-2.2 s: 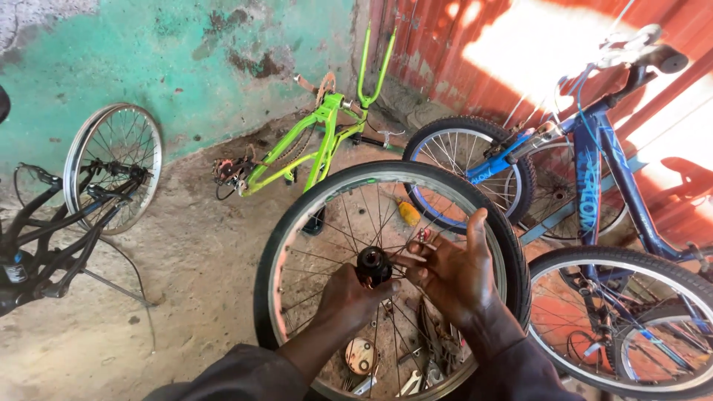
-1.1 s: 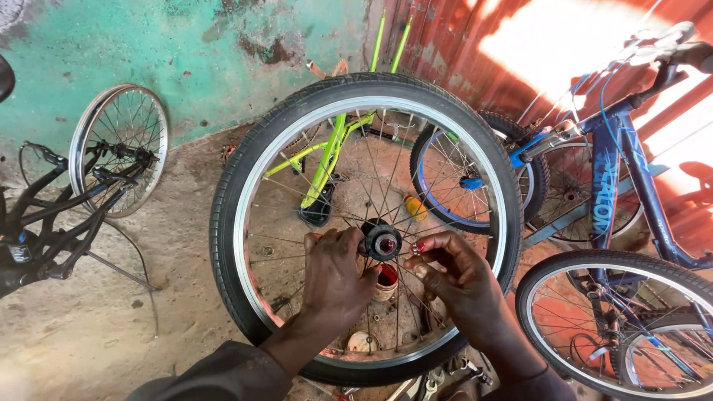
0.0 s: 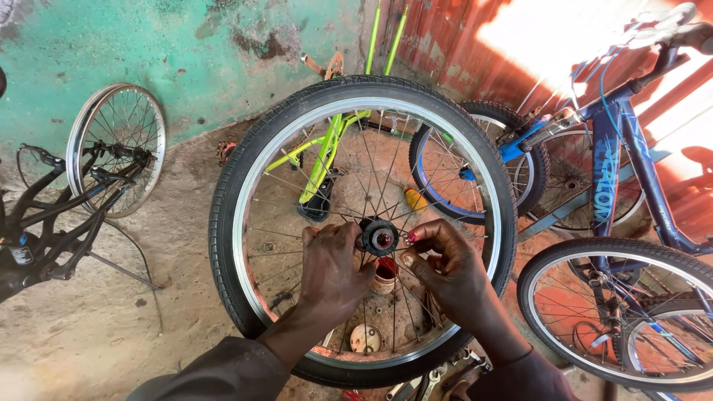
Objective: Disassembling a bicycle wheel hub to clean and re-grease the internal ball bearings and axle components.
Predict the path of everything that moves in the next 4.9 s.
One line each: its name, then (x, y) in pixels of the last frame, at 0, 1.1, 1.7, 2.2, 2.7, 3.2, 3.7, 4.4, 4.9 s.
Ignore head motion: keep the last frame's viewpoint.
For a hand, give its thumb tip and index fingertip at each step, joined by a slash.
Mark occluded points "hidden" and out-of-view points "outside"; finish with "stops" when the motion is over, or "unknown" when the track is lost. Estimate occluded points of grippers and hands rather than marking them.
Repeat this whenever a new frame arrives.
bicycle wheel with black tire and silver rim: (372, 234) (374, 238) (371, 239) (373, 243) stops
left hand: (369, 265)/(363, 242) (374, 262)/(364, 248) (375, 263)/(366, 247) (375, 269)/(368, 253) (375, 271)/(368, 246) (375, 276)/(368, 255) (374, 277)/(369, 258) stops
right hand: (406, 262)/(411, 246) (401, 254)/(406, 238) (398, 257)/(402, 241) (400, 252)/(400, 246) (402, 248)/(398, 242) (402, 255)/(391, 253) (401, 254)/(393, 259) (397, 271)/(389, 258) (402, 267)/(395, 266)

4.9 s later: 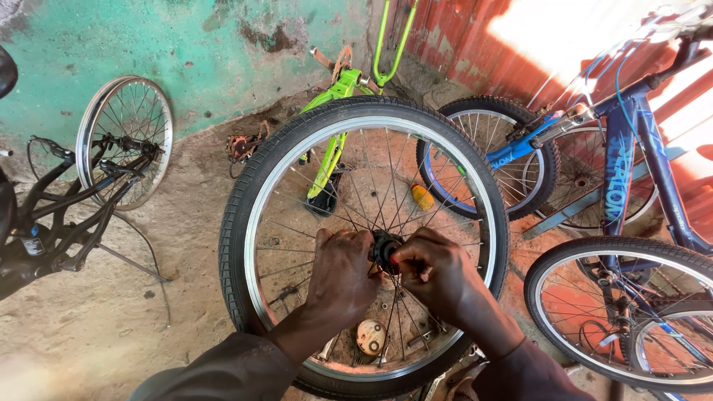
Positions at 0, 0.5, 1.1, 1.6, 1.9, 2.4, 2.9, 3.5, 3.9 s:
bicycle wheel with black tire and silver rim: (375, 247) (382, 245) (377, 243) (378, 240) (384, 240) (396, 239) (404, 243) (370, 169) (321, 202)
left hand: (375, 274)/(372, 261) (382, 269)/(375, 252) (376, 270)/(374, 255) (375, 271)/(372, 252) (382, 268)/(374, 249) (385, 267)/(372, 242) (395, 268)/(386, 250) (384, 191)/(388, 186) (327, 200)/(364, 196)
right hand: (408, 267)/(401, 266) (415, 259)/(410, 252) (407, 267)/(399, 257) (406, 269)/(397, 261) (454, 241)/(442, 233) (651, 184)/(650, 164) (662, 188)/(653, 182) (553, 170)/(545, 154) (401, 220)/(394, 205)

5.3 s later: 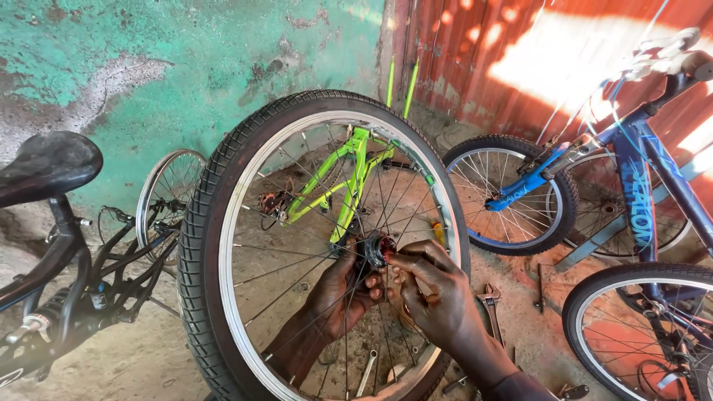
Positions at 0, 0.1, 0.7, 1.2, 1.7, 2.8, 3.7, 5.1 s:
bicycle wheel with black tire and silver rim: (351, 251) (351, 250) (363, 254) (381, 265) (379, 255) (391, 267) (385, 270) (384, 269)
small cup of red grease: (408, 310) (408, 310) (408, 310) (411, 304) (413, 301) (442, 310) (444, 316) (444, 316)
left hand: (350, 245)/(379, 243) (351, 246)/(379, 239) (364, 233)/(386, 260) (344, 216)/(377, 244) (363, 242)/(348, 237) (384, 235)/(372, 225) (376, 232)/(360, 219) (378, 233)/(364, 228)
right hand: (407, 282)/(388, 259) (406, 279)/(392, 257) (408, 255)/(410, 249) (388, 280)/(410, 276) (404, 322)/(416, 290) (428, 313)/(444, 305) (401, 399)/(403, 375) (413, 376)/(416, 367)

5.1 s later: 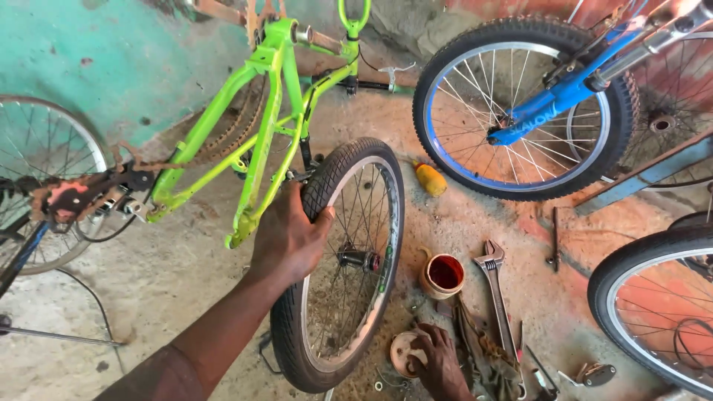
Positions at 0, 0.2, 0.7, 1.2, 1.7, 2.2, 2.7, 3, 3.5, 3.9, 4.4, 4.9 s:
bicycle wheel with black tire and silver rim: (344, 262) (344, 259) (354, 259) (355, 255) (355, 255) (351, 261) (349, 257) (350, 255) (356, 252) (357, 250) (357, 252) (370, 222)
left hand: (327, 205)/(306, 198) (321, 209)/(304, 200) (316, 214)/(304, 201) (313, 212)/(303, 200) (314, 213)/(303, 202) (313, 214)/(300, 202) (306, 214)/(297, 205) (310, 215)/(300, 207) (309, 210)/(301, 204) (310, 209)/(302, 202) (314, 208)/(306, 201) (345, 248)/(318, 223)
right hand: (412, 358)/(414, 346) (417, 358)/(419, 350) (386, 290)/(386, 277) (380, 295)/(378, 276) (373, 303)/(375, 278) (415, 369)/(410, 354) (413, 354)/(412, 345) (398, 306)/(399, 297) (382, 284)/(379, 265) (384, 273)/(378, 260) (387, 293)/(386, 274) (422, 352)/(423, 339)

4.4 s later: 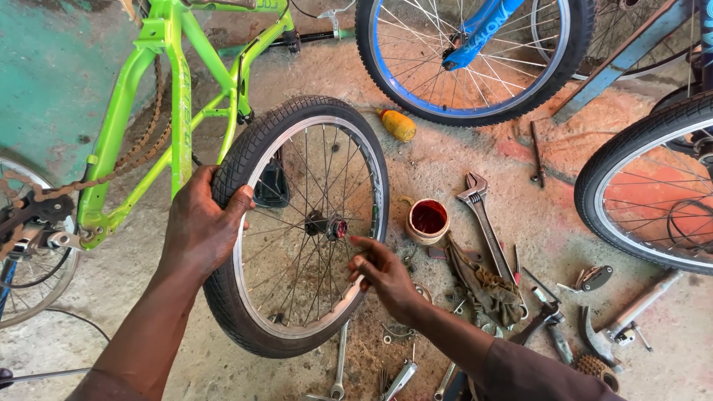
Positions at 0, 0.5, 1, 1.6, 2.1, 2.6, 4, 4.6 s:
bicycle wheel with black tire and silver rim: (309, 225) (315, 191) (302, 259) (309, 238) (325, 241) (308, 242) (307, 250) (307, 251)
left hand: (246, 190)/(239, 184) (291, 225)/(260, 205) (285, 198)/(283, 178) (280, 196)/(277, 182) (293, 219)/(271, 174) (285, 204)/(258, 181) (253, 196)/(249, 197) (255, 196)/(250, 197)
right hand: (357, 258)/(354, 238) (410, 302)/(409, 289) (412, 308)/(411, 289) (405, 233)/(420, 213) (409, 232)/(427, 219) (429, 307)/(418, 293) (347, 275)/(344, 260) (351, 276)/(346, 248)

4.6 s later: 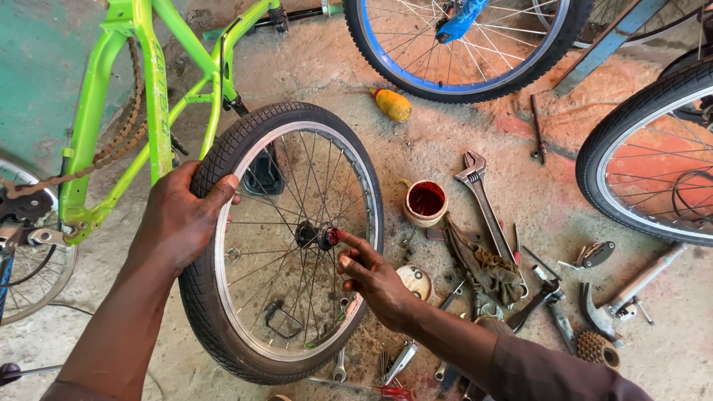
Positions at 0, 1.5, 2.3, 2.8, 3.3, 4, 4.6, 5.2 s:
right hand: (342, 263)/(338, 233) (370, 256)/(363, 245) (414, 286)/(408, 273) (365, 263)/(372, 250) (332, 267)/(331, 240) (347, 264)/(344, 247) (415, 286)/(409, 269) (410, 287)/(407, 269)

